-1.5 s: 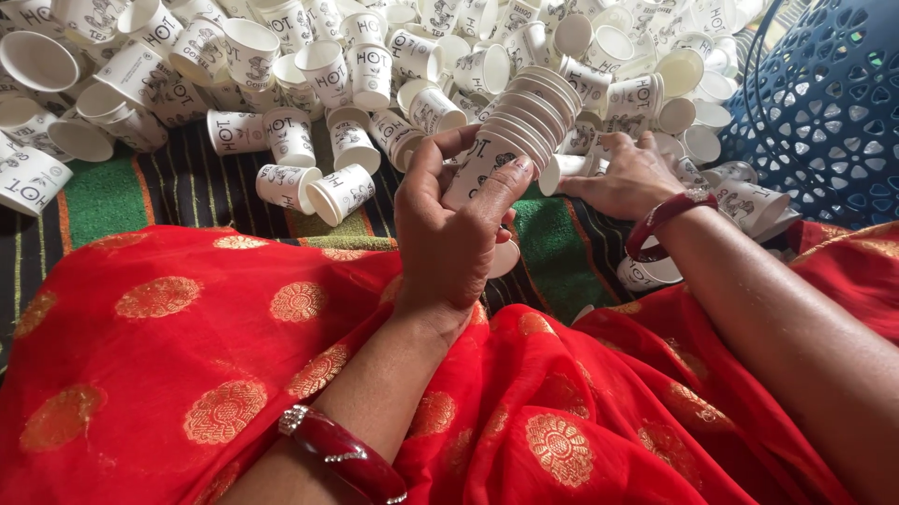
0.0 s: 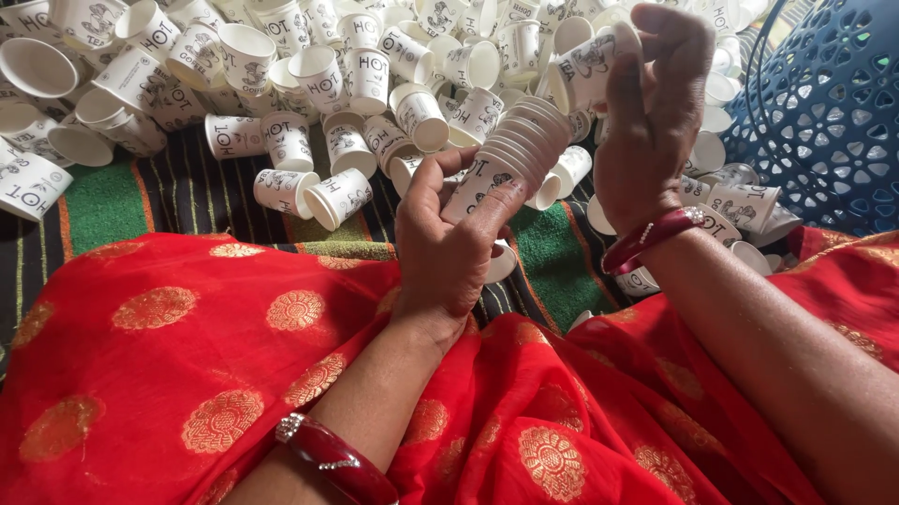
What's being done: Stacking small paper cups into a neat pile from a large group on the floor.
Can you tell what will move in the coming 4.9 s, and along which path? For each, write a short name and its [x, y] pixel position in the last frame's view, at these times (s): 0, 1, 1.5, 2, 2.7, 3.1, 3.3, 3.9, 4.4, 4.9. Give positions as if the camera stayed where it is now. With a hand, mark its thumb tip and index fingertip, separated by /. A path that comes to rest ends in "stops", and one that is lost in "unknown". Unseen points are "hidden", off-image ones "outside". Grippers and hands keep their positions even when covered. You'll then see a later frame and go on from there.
stack of nested paper cups: [508, 161] [515, 167] [507, 156] [502, 154] [468, 174] [454, 185] [453, 184] [457, 176] [467, 187] [473, 191]
white printed paper cup: [590, 73] [574, 80] [555, 93] hidden hidden hidden hidden hidden hidden hidden
white printed paper cup: hidden hidden hidden hidden hidden hidden hidden [559, 145] [549, 106] [521, 141]
left hand: [514, 185]/[486, 153] [515, 192]/[490, 160] [508, 174]/[483, 146] [511, 173]/[490, 130] [484, 203]/[459, 102] [474, 200]/[460, 130] [474, 198]/[459, 136] [508, 170]/[448, 135] [512, 199]/[462, 132] [516, 204]/[472, 138]
right hand: [626, 52]/[642, 18] [614, 73]/[618, 46] [585, 79]/[582, 59] [560, 91]/[535, 78] [562, 175]/[626, 118] [555, 201]/[596, 164] [553, 213]/[606, 204] [576, 120]/[582, 119] [567, 100]/[554, 68] [548, 137]/[519, 105]

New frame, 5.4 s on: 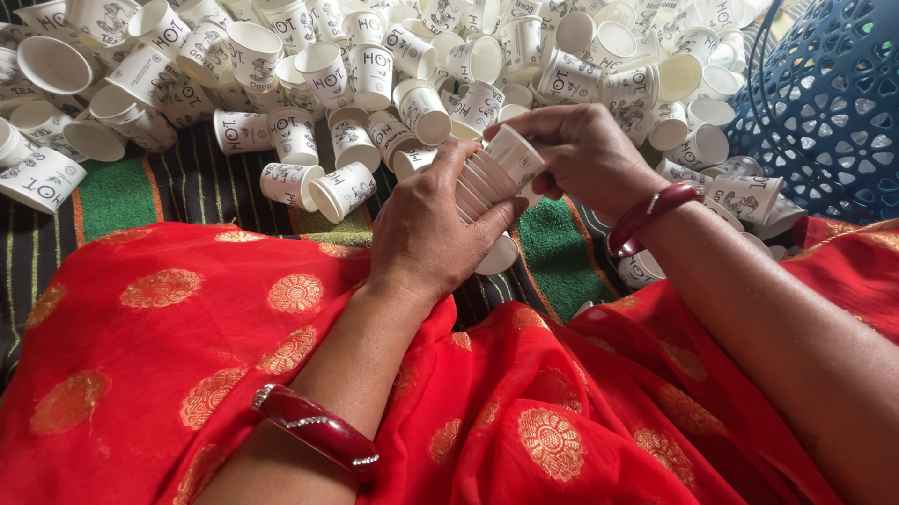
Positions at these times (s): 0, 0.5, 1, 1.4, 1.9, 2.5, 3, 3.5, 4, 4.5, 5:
white printed paper cup: [547, 169] [535, 171] [524, 173] [527, 160] [518, 136] [509, 132] [498, 139] hidden hidden hidden hidden
white printed paper cup: [527, 194] [527, 194] [527, 194] [527, 194] [527, 194] [527, 194] [527, 194] [527, 194] [529, 173] [530, 166] [534, 133]
left hand: [517, 205]/[475, 139] [518, 191]/[466, 149] [516, 188]/[466, 153] stops
right hand: [520, 151]/[494, 134] [512, 137]/[508, 121] [504, 207]/[509, 152] [512, 156]/[521, 154] [519, 105]/[530, 125] [518, 100]/[519, 89] [494, 124]/[486, 105] [530, 99]/[499, 125] [514, 195]/[521, 153] [519, 196]/[525, 179] [518, 113]/[550, 123]

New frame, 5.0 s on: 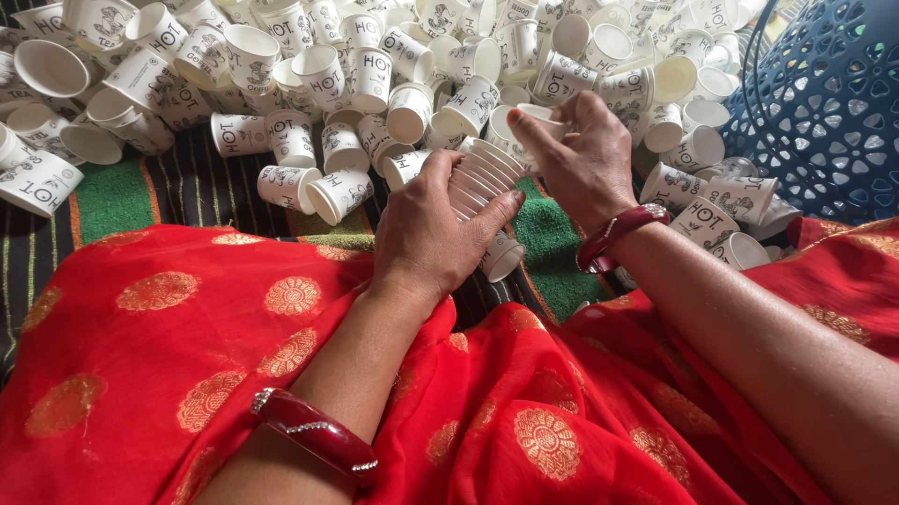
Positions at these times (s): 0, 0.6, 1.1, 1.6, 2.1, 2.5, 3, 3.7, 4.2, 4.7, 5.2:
stack of nested paper cups: [480, 182] [483, 183] [487, 185] [490, 179] [485, 168] [458, 143] [459, 146] [464, 147] [460, 155] [480, 178] [477, 169]
white printed paper cup: hidden hidden hidden hidden hidden hidden hidden [518, 154] [570, 73] [524, 108] [492, 129]
left hand: [517, 196]/[465, 159] [523, 203]/[464, 158] [529, 205]/[471, 165] [530, 205]/[469, 164] [522, 185]/[465, 156] [503, 147]/[442, 127] [503, 149]/[445, 133] [506, 148]/[449, 134] [501, 158]/[435, 100] [524, 192]/[466, 129] [520, 186]/[459, 120]
right hand: [516, 115]/[548, 124] [512, 106]/[536, 94] [507, 110]/[531, 87] [500, 127]/[493, 122] [571, 105]/[485, 123] [454, 256]/[436, 187] [453, 267]/[434, 195] [497, 165]/[503, 137] [600, 59]/[626, 32] [557, 89]/[545, 79] [523, 120]/[499, 112]

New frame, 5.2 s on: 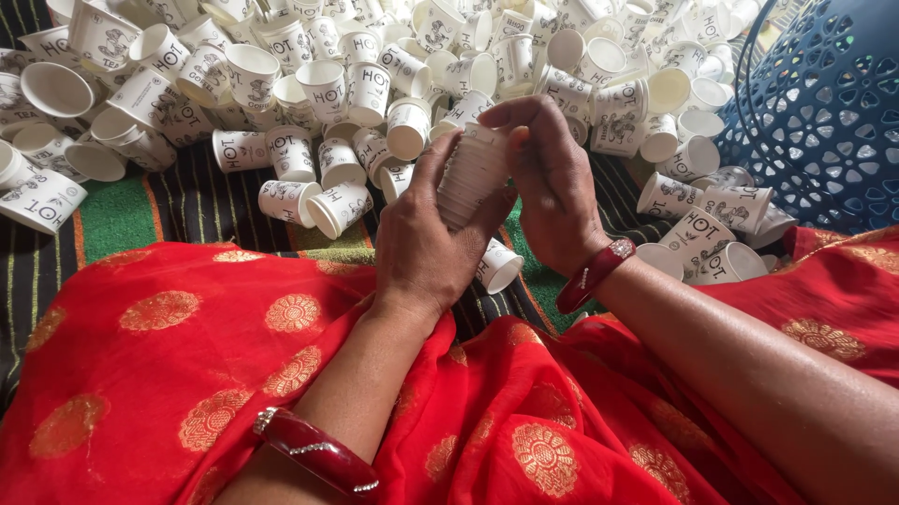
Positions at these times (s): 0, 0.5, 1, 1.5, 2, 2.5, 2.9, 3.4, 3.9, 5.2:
stack of nested paper cups: [472, 177] [443, 145] [460, 144] [465, 146] [470, 150] [467, 158] [489, 175] [490, 175] [485, 166] [504, 187]
white printed paper cup: [496, 265] hidden hidden hidden [542, 156] [569, 90] [543, 108] [510, 133] hidden hidden
white printed paper cup: [656, 264] [656, 264] [656, 264] [656, 264] [656, 264] [656, 264] [656, 264] [656, 264] [656, 264] [586, 113]
left hand: [514, 193]/[454, 129] [481, 146]/[407, 86] [502, 152]/[431, 84] [505, 155]/[440, 95] [503, 158]/[439, 104] [505, 169]/[441, 112] [527, 194]/[471, 129] [530, 199]/[471, 135] [522, 184]/[466, 126] [538, 209]/[488, 143]
right hand: [515, 128]/[492, 121] [459, 240]/[456, 166] [446, 307]/[430, 248] [487, 303]/[485, 276] [512, 166]/[541, 124] [569, 49]/[574, 63] [568, 56]/[539, 53] [510, 98]/[480, 108] [610, 269]/[629, 226] [626, 77]/[611, 87]

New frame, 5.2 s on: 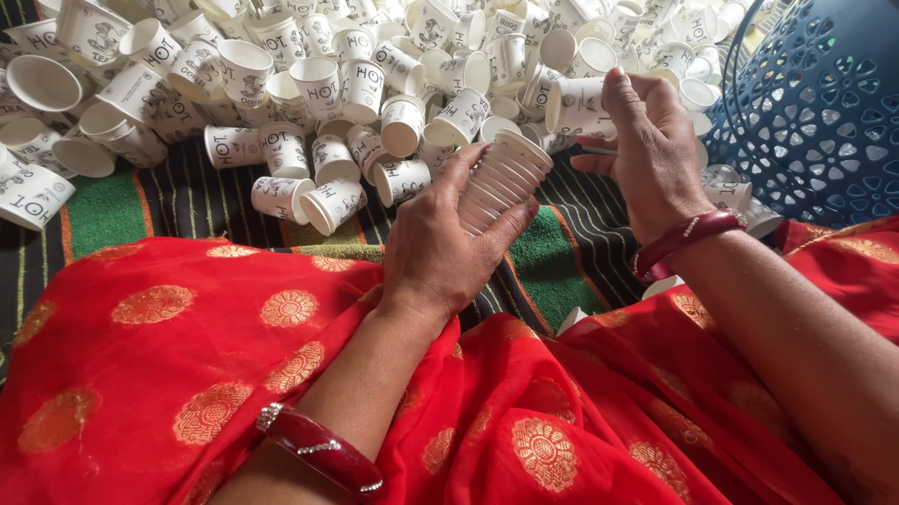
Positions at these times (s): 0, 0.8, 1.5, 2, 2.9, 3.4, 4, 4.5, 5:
white printed paper cup: [582, 108] [559, 127] [537, 154] hidden hidden hidden hidden hidden hidden
white printed paper cup: hidden hidden hidden [662, 252] [566, 131] [556, 121] [549, 139] [538, 147] [536, 144]
white printed paper cup: hidden hidden hidden hidden [515, 259] [532, 303] [532, 303] [532, 303] [523, 291]
left hand: [533, 206]/[482, 141] [546, 224]/[486, 153] [545, 221]/[491, 149] [533, 215]/[481, 151] [533, 220]/[484, 153] [544, 226]/[485, 153] [540, 222]/[485, 153] [534, 217]/[481, 152] [531, 214]/[480, 151]
right hand: [619, 76]/[605, 86] [578, 96]/[565, 90] [552, 133]/[554, 127] [639, 274]/[682, 263] [587, 118]/[583, 128] [588, 100]/[575, 117] [569, 122]/[562, 141] [597, 167]/[596, 191] [560, 327]/[570, 284]

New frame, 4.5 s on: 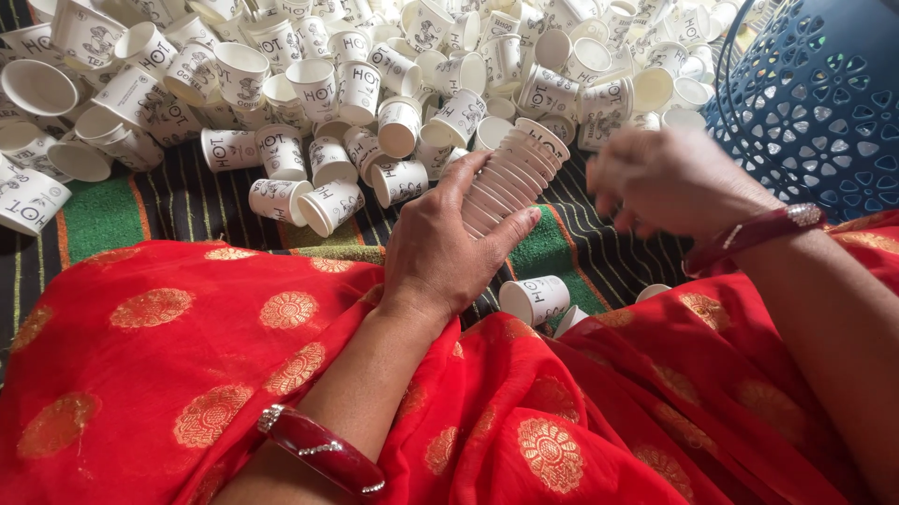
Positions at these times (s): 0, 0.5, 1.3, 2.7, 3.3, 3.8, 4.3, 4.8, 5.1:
stack of nested paper cups: [511, 180] [508, 178] [506, 181] [508, 175] [486, 152] [496, 160] stops
white printed paper cup: [534, 299] [524, 288] [530, 241] [534, 127] hidden hidden hidden hidden hidden
white printed paper cup: [570, 320] [570, 320] [570, 320] [570, 320] [570, 320] [570, 320] [603, 303] [545, 237] [563, 136]
left hand: [535, 213]/[481, 149] [532, 210]/[480, 148] [530, 212]/[476, 150] [537, 212]/[481, 149] [518, 178]/[465, 134] [523, 188]/[468, 141] stops
right hand: [597, 163]/[596, 187] [561, 324]/[571, 281] [512, 230]/[542, 210] [561, 111]/[531, 130] [487, 301]/[505, 247] [514, 330]/[513, 310] [612, 305]/[602, 286] [532, 239]/[561, 217] [565, 121]/[557, 127]

